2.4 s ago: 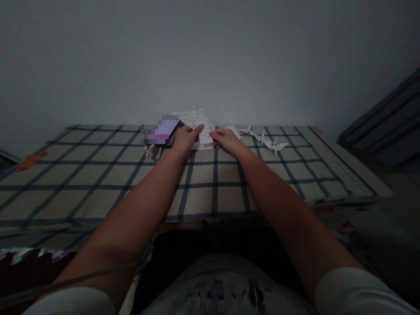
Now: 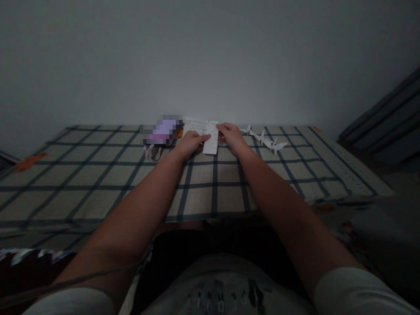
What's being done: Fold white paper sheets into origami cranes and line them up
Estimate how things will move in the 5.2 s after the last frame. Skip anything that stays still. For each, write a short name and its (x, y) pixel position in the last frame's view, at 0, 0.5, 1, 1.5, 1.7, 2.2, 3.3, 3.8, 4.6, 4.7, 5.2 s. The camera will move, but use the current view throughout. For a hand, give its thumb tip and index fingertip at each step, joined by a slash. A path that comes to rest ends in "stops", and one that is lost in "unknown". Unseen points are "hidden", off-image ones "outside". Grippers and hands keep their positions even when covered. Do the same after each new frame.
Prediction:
white printed paper sheet: (205, 129) (205, 130) (201, 124) (201, 124) (203, 126) (204, 129) (198, 121) (195, 119) (216, 143) (216, 143) (213, 139)
left hand: (211, 136)/(211, 139) (212, 137)/(212, 139) (207, 129)/(204, 135) (208, 130)/(205, 137) (209, 132)/(207, 138) (212, 135)/(209, 141) (204, 127)/(202, 132) (200, 124)/(198, 131) (208, 132)/(208, 126) (207, 128)/(210, 129) (209, 135)/(206, 125)
right hand: (216, 125)/(216, 131) (218, 121)/(221, 132) (211, 129)/(213, 135) (212, 128)/(214, 134) (213, 126)/(215, 133) (216, 122)/(217, 130) (209, 133)/(212, 138) (209, 137)/(209, 139) (218, 128)/(215, 127) (220, 127)/(218, 125) (217, 122)/(214, 123)

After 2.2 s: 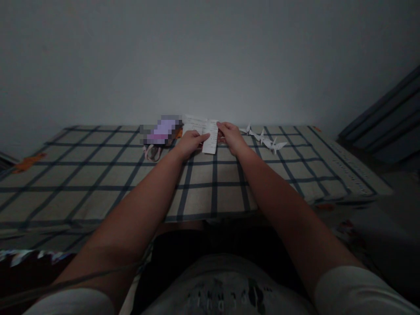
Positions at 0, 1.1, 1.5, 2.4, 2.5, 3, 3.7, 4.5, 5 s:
white printed paper sheet: (204, 129) (198, 121) (195, 119) (216, 143) (216, 143) (213, 139) (206, 134) (204, 144) (206, 149)
left hand: (211, 135)/(209, 141) (204, 127)/(202, 132) (200, 124)/(197, 131) (208, 132)/(208, 126) (207, 128)/(210, 129) (209, 134)/(206, 125) (206, 132)/(201, 126) (202, 124)/(198, 118) (209, 131)/(207, 131)
right hand: (216, 122)/(217, 130) (209, 132)/(212, 138) (209, 137)/(209, 139) (218, 128)/(215, 126) (220, 126)/(218, 125) (217, 122)/(214, 123) (213, 128)/(213, 131) (210, 135)/(212, 136) (209, 134)/(210, 135)

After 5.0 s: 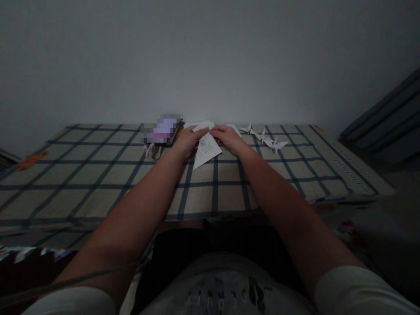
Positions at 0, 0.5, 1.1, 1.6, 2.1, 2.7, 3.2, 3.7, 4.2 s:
white printed paper sheet: (207, 148) (204, 144) (202, 140) (209, 149) (210, 149) (209, 144) (205, 146) (206, 150) (206, 151)
left hand: (209, 130)/(208, 130) (205, 125)/(203, 127) (200, 121)/(197, 124) (209, 133)/(207, 131) (196, 122)/(193, 126) (207, 127)/(207, 130) (209, 133)/(210, 132) (209, 132)/(208, 135) (208, 134)/(209, 135)

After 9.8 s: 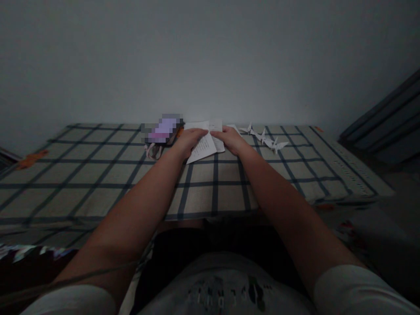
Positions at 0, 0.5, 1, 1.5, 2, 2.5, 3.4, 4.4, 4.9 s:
white printed paper sheet: (205, 145) (206, 145) (205, 144) (206, 143) (205, 140) (205, 136) stops

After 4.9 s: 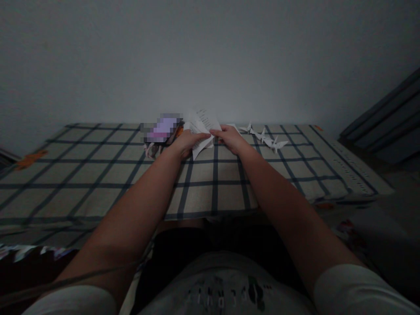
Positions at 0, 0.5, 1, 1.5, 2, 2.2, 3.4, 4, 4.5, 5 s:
white printed paper sheet: (203, 134) (200, 138) (200, 137) (199, 137) (198, 137) (199, 137) (206, 130) (211, 136) (207, 131) (207, 126)
narrow white paper strip: hidden (218, 119) (214, 108) (225, 116) (223, 129) (226, 128) hidden hidden hidden hidden
left hand: (211, 136)/(209, 127) (208, 133)/(206, 126) (206, 132)/(203, 125) (205, 131)/(201, 124) (205, 130)/(201, 124) (205, 131)/(202, 123) (201, 128)/(198, 123) (213, 133)/(214, 128) (201, 122)/(203, 124) (194, 119)/(200, 118)
right hand: (210, 131)/(210, 133) (211, 130)/(211, 131) (214, 124)/(215, 128) (227, 124)/(225, 128) (232, 130)/(230, 122) (234, 130)/(232, 125) (214, 126)/(215, 131) (211, 123)/(216, 130) (216, 120)/(220, 126) (222, 122)/(224, 123)

